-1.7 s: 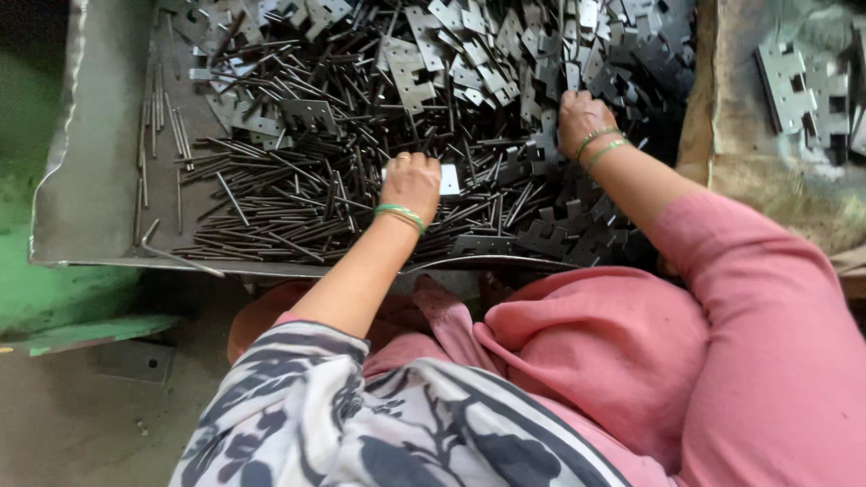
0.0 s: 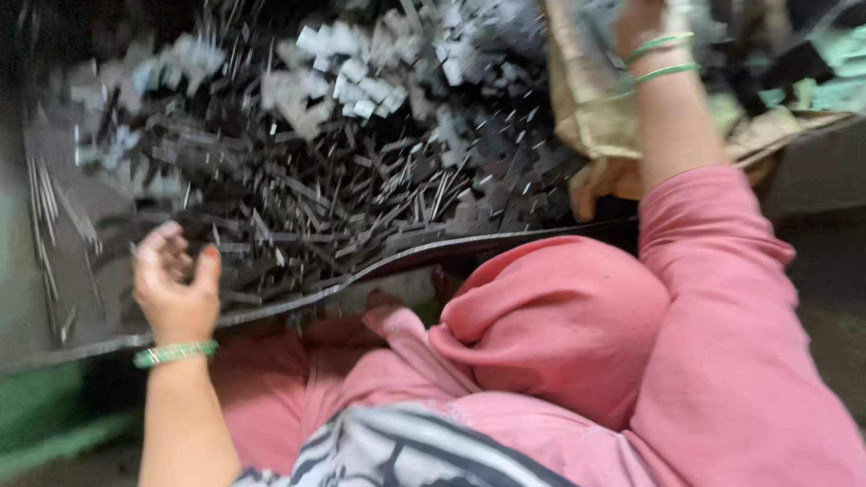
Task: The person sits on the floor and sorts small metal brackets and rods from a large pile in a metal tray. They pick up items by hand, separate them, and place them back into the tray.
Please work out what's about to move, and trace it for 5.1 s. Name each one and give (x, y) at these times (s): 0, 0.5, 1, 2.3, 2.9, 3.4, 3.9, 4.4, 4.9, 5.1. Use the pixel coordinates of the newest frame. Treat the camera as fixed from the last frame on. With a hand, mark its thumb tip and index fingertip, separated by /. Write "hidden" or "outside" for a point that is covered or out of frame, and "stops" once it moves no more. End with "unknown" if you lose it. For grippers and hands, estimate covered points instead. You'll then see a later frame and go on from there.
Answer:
notched steel hinge plate: (421, 270) (421, 270) (411, 272) (383, 256) (280, 234) (357, 222) (644, 29) hidden hidden hidden
dark hinge plate: hidden hidden hidden (451, 227) (424, 182) hidden hidden hidden hidden hidden
left hand: (212, 249)/(178, 230) (149, 309)/(119, 287) (147, 326)/(130, 314) (358, 254)/(356, 247) (254, 210)/(271, 207) (325, 189)/(360, 188) (171, 263)/(114, 245) (162, 287)/(128, 269) (159, 292)/(138, 278) (161, 289)/(139, 276)

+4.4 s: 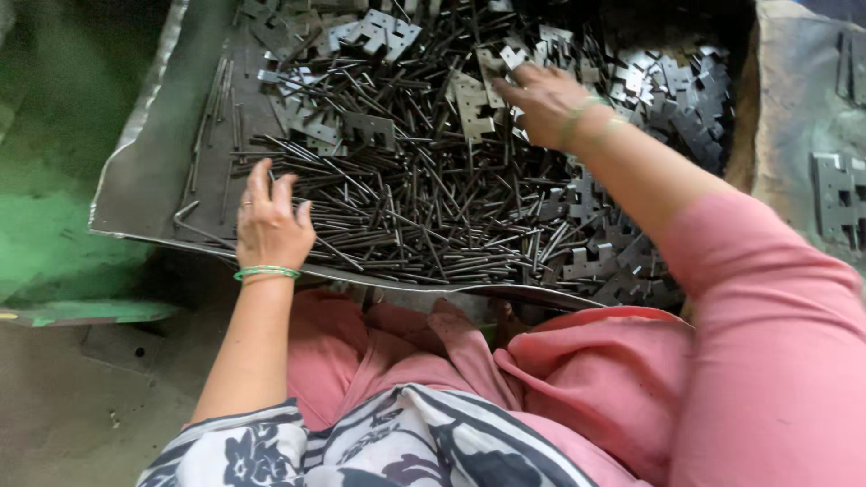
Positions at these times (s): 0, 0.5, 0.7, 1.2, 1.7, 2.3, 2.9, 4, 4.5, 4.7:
bent metal tongs: (203, 233) (203, 233) (203, 233) (203, 233) (203, 233) (203, 233) (203, 233) (203, 233) (203, 233) (228, 267)
notched steel hinge plate: hidden hidden (518, 73) (485, 211) (500, 221) (503, 203) (409, 130) (536, 213) (830, 141) hidden
dark hinge plate: hidden hidden hidden (489, 247) (489, 247) (526, 229) (590, 206) (544, 177) hidden hidden
left hand: (307, 207)/(290, 180) (304, 211)/(294, 191) (307, 209)/(295, 190) (302, 201)/(298, 185) (492, 217)/(484, 189) (483, 192)/(480, 174) (388, 65)/(440, 91) (515, 159)/(553, 169) (399, 213)/(379, 179) (183, 238)/(149, 233)
right hand: (535, 117)/(500, 79) (490, 100)/(476, 96) (541, 112)/(521, 108) (530, 256)/(497, 231) (521, 244)/(521, 224) (543, 244)/(538, 226) (611, 171)/(615, 173) (558, 199)/(562, 145) (794, 174)/(801, 147) (826, 191)/(835, 175)

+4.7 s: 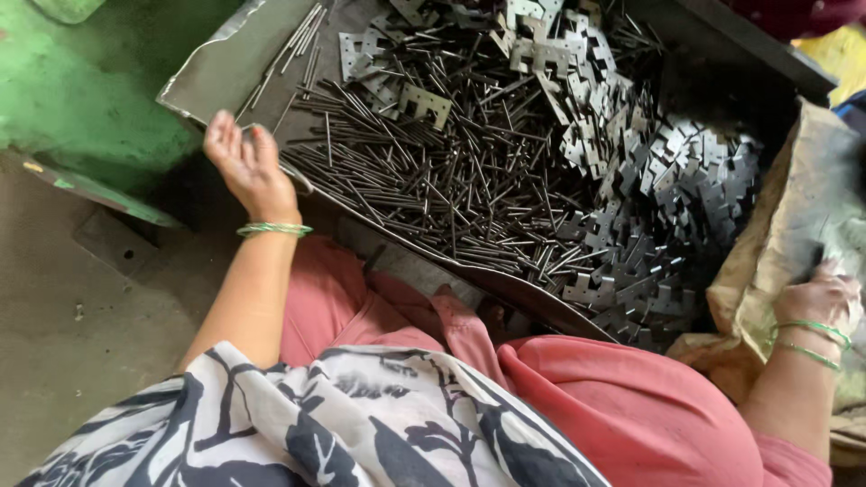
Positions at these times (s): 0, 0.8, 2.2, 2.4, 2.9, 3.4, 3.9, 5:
bent metal tongs: (291, 173) (281, 175) (616, 14) (468, 114) (479, 174) (505, 124) (497, 144) (478, 33)
left hand: (266, 128)/(233, 111) (292, 182)/(279, 179) (284, 104)/(262, 72) (285, 113)/(261, 83) (293, 116)/(268, 87) (290, 112)/(270, 92) (293, 111)/(272, 90) (290, 119)/(274, 92)
right hand: (802, 283)/(811, 273) (521, 272)/(507, 246) (581, 119)/(596, 85) (476, 177)/(494, 124) (490, 218)/(512, 179) (504, 188)/(524, 135) (511, 199)/(534, 146) (476, 89)/(484, 22)

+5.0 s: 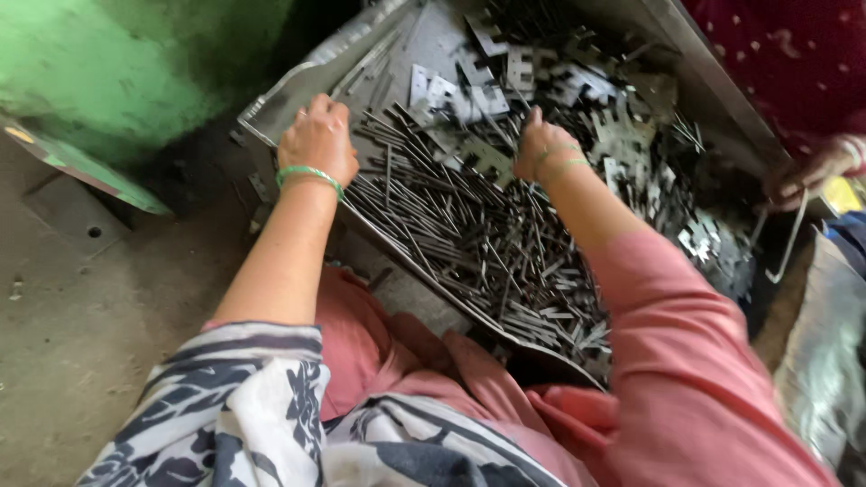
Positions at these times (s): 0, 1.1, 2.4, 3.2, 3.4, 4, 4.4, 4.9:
bent metal tongs: (525, 108) (544, 127) (536, 157) (567, 276) (605, 295) (511, 62) (499, 121) (449, 74)
right hand: (525, 163)/(542, 105) (539, 169)/(578, 139) (563, 226)/(590, 156) (636, 340)/(620, 269) (671, 362)/(657, 290) (507, 106)/(546, 72) (532, 156)/(543, 149) (471, 130)/(490, 80)

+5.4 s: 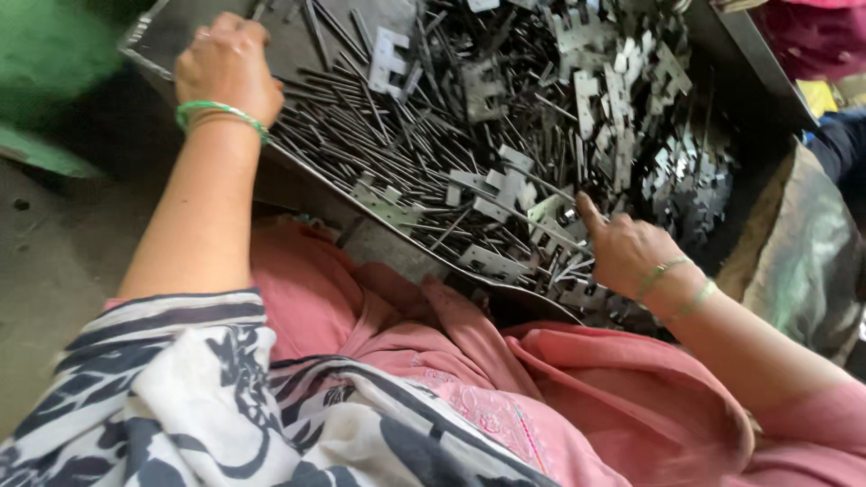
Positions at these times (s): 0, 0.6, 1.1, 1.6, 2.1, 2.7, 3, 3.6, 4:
bent metal tongs: (528, 203) (508, 74) (493, 130) (554, 216) (531, 105) (403, 128) (547, 231) (611, 225) (666, 236)
greenish hinge plate: (386, 203) (386, 203) (386, 203) (386, 203) (386, 203) (386, 203) (386, 203) (386, 203) (486, 235)
left hand: (274, 83)/(260, 44) (267, 83)/(248, 42) (253, 84)/(240, 47) (257, 81)/(244, 42) (251, 78)/(235, 38) (238, 68)/(229, 41) unknown
right hand: (608, 257)/(585, 194) (520, 132)/(563, 69) (551, 181)/(541, 115) (618, 285)/(606, 208) (571, 189)/(602, 110) (477, 192)/(459, 127) (622, 297)/(595, 213) (645, 294)/(657, 233) (636, 247)/(649, 253)

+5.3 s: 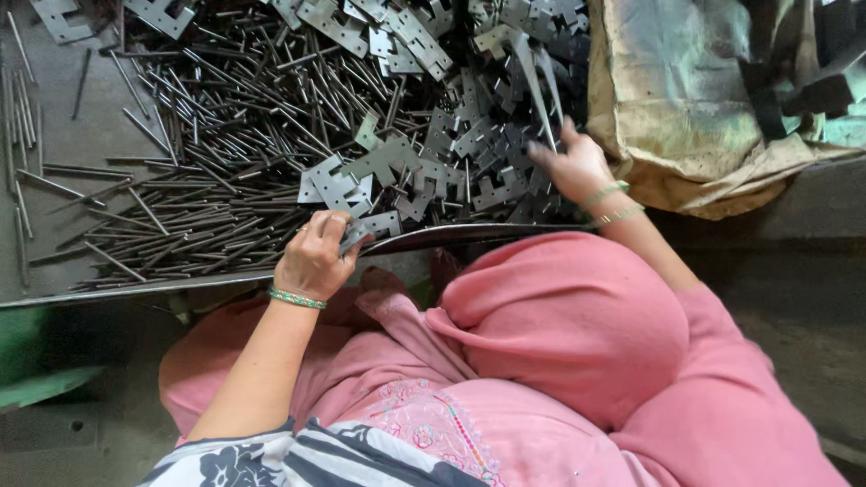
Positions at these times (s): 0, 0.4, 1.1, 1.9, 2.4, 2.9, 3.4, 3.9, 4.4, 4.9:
bent metal tongs: (541, 88) (551, 62) (548, 65) (513, 115) (544, 132) (165, 132) (131, 267) stops
greenish hinge plate: (352, 238) (350, 240) (351, 238) (350, 233) (385, 210) (400, 146) (409, 164) (345, 155) (284, 160) (323, 186)
left hand: (361, 240)/(347, 218) (364, 246)/(350, 226) (361, 245)/(349, 225) (367, 240)/(349, 219) (364, 234)/(364, 215) (380, 199)/(392, 183) (391, 219)/(400, 206) (346, 161)/(341, 149) (310, 170)/(291, 132) (340, 195)/(327, 187)
right hand: (530, 169)/(547, 139) (524, 75)/(569, 77) (519, 126)/(556, 107) (519, 170)/(535, 150) (558, 173)/(592, 158) (239, 190)/(202, 87) (338, 202)/(295, 160) (494, 152)/(484, 107) (476, 177)/(453, 146) (490, 163)/(493, 116)

